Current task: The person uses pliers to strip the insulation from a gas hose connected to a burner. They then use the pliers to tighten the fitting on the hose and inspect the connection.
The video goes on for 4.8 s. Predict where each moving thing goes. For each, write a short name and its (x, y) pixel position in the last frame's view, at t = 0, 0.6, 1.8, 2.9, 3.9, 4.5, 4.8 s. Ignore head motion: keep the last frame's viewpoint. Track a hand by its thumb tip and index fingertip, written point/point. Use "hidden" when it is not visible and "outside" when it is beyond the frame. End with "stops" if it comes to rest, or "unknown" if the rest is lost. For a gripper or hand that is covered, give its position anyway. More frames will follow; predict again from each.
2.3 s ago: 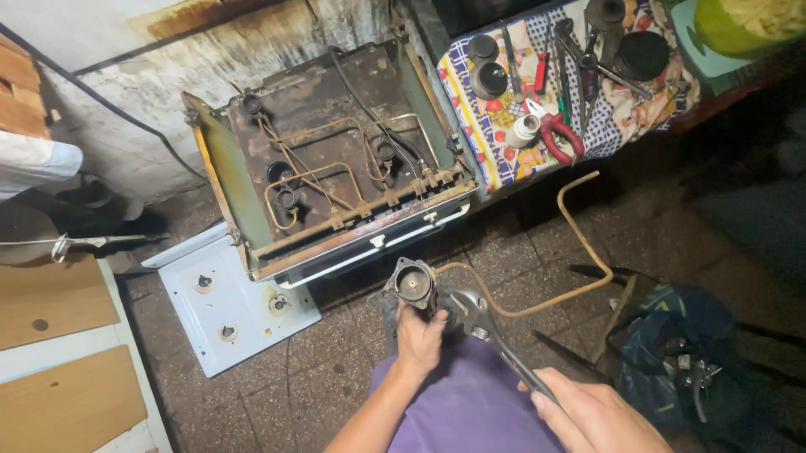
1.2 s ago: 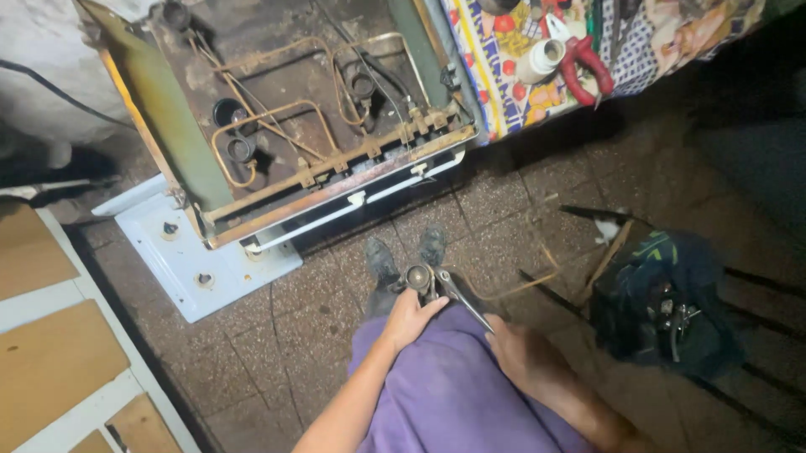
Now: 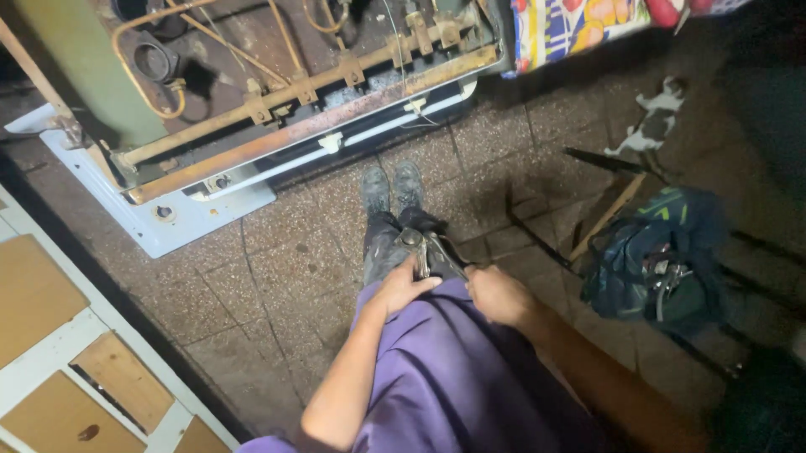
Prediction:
gas burner with bent copper pipe: (411, 239) (406, 230) (395, 224) (376, 236) (380, 237) (386, 240) (387, 234)
steel tongue-and-groove pliers: (450, 260) (446, 257) (425, 261) (404, 268) (408, 268) (421, 272) (428, 264)
steel locking pliers: (423, 259) (417, 265) (407, 254) (392, 259) (397, 260) (399, 265) (401, 259)
left hand: (438, 279)/(422, 270) (421, 211)/(407, 245) (403, 211)/(390, 241) (383, 223)/(381, 254) (383, 219)/(381, 241) (394, 217)/(386, 243) (410, 222)/(395, 245)
right hand: (474, 289)/(473, 291) (463, 289)/(463, 292) (429, 301)/(442, 295) (428, 301)/(431, 307) (432, 305)/(436, 299) (437, 296)/(446, 302) (445, 292)/(455, 302)

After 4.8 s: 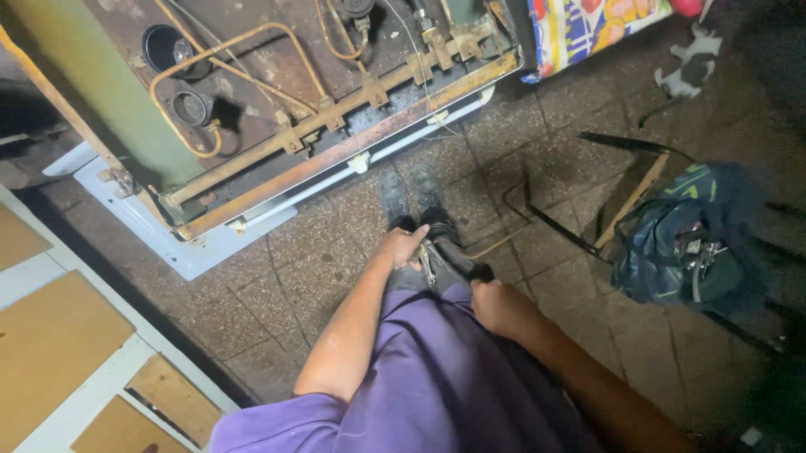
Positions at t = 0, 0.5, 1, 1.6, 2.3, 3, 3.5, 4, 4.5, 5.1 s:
gas burner with bent copper pipe: (409, 240) (417, 236) (415, 227) (570, 394) outside (534, 416) (514, 375) (483, 339) (410, 281) (389, 271)
steel tongue-and-groove pliers: (453, 266) (464, 269) (467, 271) (540, 302) (595, 333) (548, 270) (573, 250) (618, 224) outside outside
steel locking pliers: (426, 263) (429, 263) (431, 261) hidden hidden hidden hidden hidden (482, 318) (452, 324)
left hand: (432, 227)/(418, 250) (431, 222)/(421, 248) (429, 199)/(416, 240) (613, 449)/(575, 366) outside outside/(569, 379) (588, 430)/(562, 336) (446, 302)/(542, 270) (382, 249)/(441, 229) (343, 258)/(401, 233)
right hand: (473, 292)/(483, 301) (492, 303)/(487, 306) (491, 301)/(495, 301) (554, 287)/(550, 285) (590, 295)/(592, 294) (563, 252)/(560, 263) (555, 259)/(561, 286) (595, 231)/(600, 257) (732, 78)/(758, 45) outside

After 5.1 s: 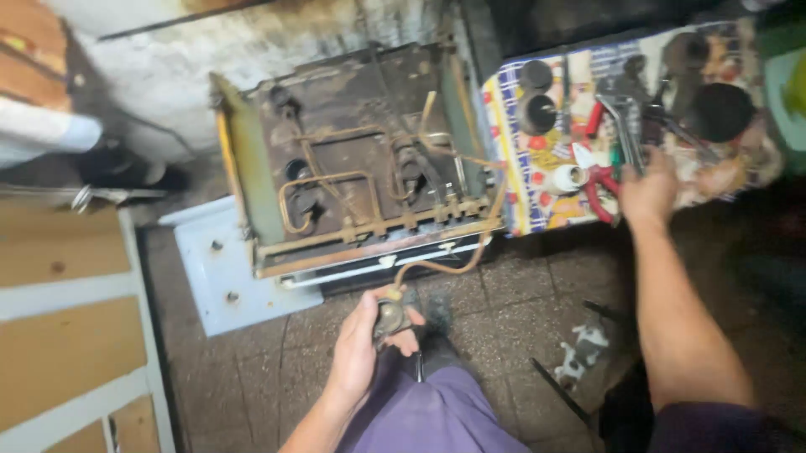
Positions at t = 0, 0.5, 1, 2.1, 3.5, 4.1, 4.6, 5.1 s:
gas burner with bent copper pipe: (389, 315) (401, 333) (396, 365) (533, 168) outside (781, 170) (718, 142) (478, 235)
steel locking pliers: (417, 359) (386, 378) (378, 399) (428, 354) (634, 90) (645, 93) (642, 106) (642, 106)
left hand: (368, 296)/(402, 297) (389, 310)/(422, 333) (384, 399)/(414, 368) (443, 374)/(425, 366) (657, 96)/(648, 97) (645, 76)/(623, 82) (651, 86)/(628, 81) (492, 270)/(500, 216)
right hand: (629, 168)/(643, 150) (543, 227)/(541, 200) (493, 396)/(473, 388) (555, 266)/(550, 256) (775, 366)/(760, 346) (789, 296)/(772, 281) (739, 269)/(721, 255) (579, 312)/(550, 299)

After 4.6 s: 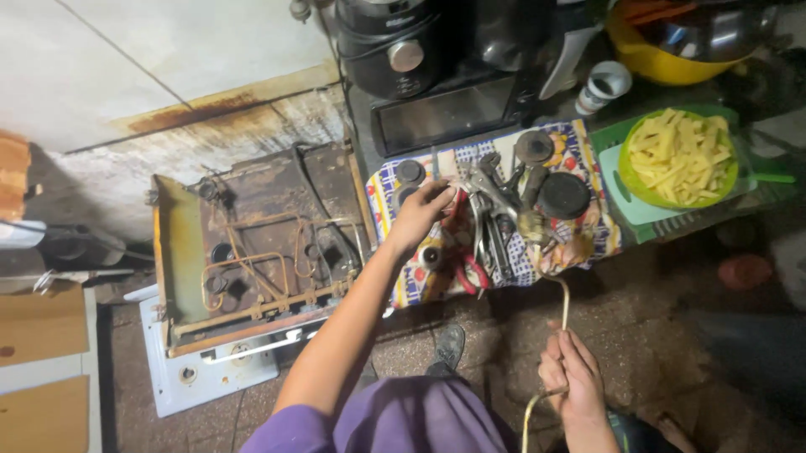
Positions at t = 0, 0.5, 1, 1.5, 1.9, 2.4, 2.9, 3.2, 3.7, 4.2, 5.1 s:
gas burner with bent copper pipe: (533, 228) (302, 319) (183, 381) (177, 421) (162, 446) outside outside outside outside outside outside
left hand: (452, 191)/(451, 184) (273, 353)/(274, 310) (158, 417)/(155, 355) outside/(110, 409) outside/(72, 436) outside/(60, 452) outside outside outside outside outside/(45, 442)
right hand: (561, 337)/(549, 324) (410, 384)/(392, 372) (365, 400)/(345, 382) (345, 397)/(337, 376) (340, 404)/(328, 384) (339, 407)/(325, 390) (334, 409)/(318, 393) (330, 415)/(316, 394) (325, 424)/(311, 394) (331, 416)/(319, 392) outside/(289, 417)

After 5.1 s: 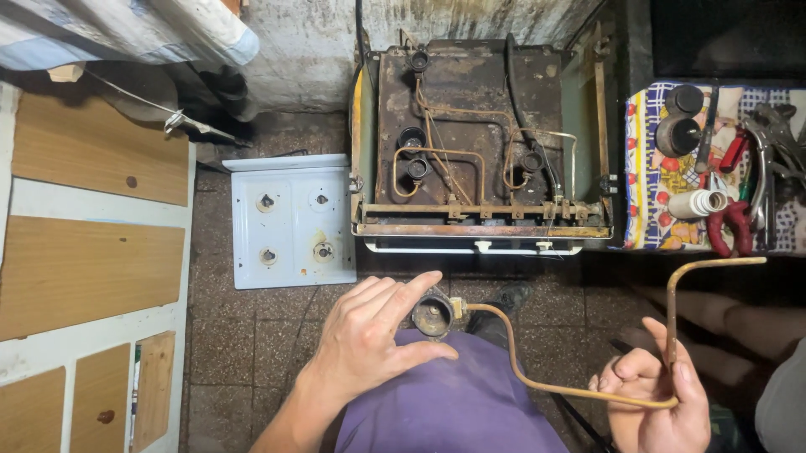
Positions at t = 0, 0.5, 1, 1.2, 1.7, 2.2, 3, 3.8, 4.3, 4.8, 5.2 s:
gas burner with bent copper pipe: (433, 315) (433, 303) (440, 300) (447, 299) (426, 278) (420, 279) (425, 278) (429, 261) (410, 258) (367, 231) (369, 210)
left hand: (458, 355)/(434, 273) (458, 339)/(434, 265) (462, 325)/(446, 278) (468, 322)/(453, 277) (446, 298)/(429, 255) (438, 297)/(420, 256) (447, 302)/(435, 255) (457, 281)/(442, 237) (431, 270)/(416, 237) (387, 244)/(376, 211) (386, 223)/(382, 191)
right hand: (680, 369)/(651, 321) (685, 390)/(672, 341) (666, 371)/(655, 332) (681, 372)/(660, 329) (657, 358)/(637, 318) (646, 356)/(632, 317) (628, 343)/(622, 313) (610, 321)/(588, 317) (591, 325)/(569, 316) (665, 301)/(679, 269) (650, 226)/(647, 203)

